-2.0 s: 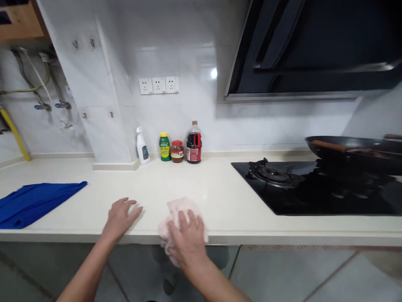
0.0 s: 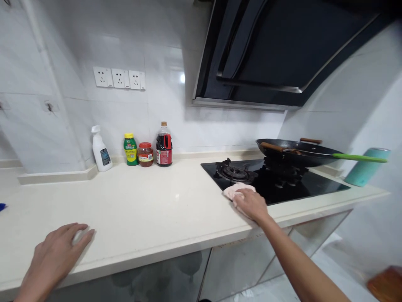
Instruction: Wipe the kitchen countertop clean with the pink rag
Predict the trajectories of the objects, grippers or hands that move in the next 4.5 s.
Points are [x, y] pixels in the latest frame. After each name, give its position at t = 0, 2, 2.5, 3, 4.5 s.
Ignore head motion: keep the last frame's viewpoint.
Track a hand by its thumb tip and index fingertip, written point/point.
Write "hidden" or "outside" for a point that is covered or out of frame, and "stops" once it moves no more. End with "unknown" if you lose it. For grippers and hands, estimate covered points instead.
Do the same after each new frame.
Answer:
pink rag: [237, 194] [263, 242] [212, 260] [189, 276] hidden
right hand: [235, 197]/[234, 193] [254, 237]/[257, 233] [203, 263]/[205, 253] [179, 287]/[175, 277] unknown

